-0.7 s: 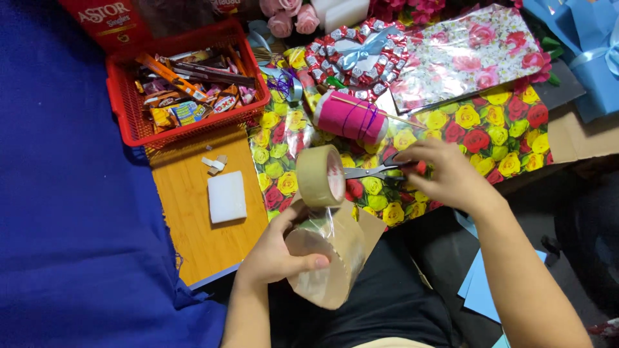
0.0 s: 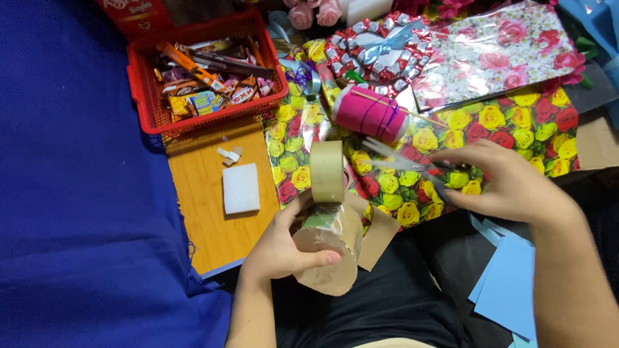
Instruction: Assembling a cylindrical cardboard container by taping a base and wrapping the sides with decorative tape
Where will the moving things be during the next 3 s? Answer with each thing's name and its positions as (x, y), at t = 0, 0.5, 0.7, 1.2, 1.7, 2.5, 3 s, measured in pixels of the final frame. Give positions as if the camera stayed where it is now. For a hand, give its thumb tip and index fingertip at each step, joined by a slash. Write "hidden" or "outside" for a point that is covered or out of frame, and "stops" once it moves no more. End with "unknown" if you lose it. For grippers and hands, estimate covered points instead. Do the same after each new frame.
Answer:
black-handled scissors: (418, 167) (419, 235) (418, 234) (433, 233) (428, 234) (437, 228) (427, 226)
cylindrical cardboard container: (332, 246) (333, 246) (335, 247) (344, 254) (348, 254) (343, 246) (328, 233)
roll of clear packing tape: (327, 171) (344, 179) (344, 178) (356, 178) (367, 184) (359, 173) (326, 160)
left hand: (339, 255)/(327, 189) (345, 259)/(327, 186) (348, 260)/(335, 184) (356, 265)/(347, 186) (363, 269)/(354, 189) (354, 262)/(346, 185) (337, 235)/(312, 173)
right hand: (448, 196)/(429, 158) (450, 249)/(401, 243) (452, 246)/(402, 251) (467, 246)/(414, 249) (447, 254)/(408, 246) (465, 261)/(417, 232) (454, 270)/(406, 205)

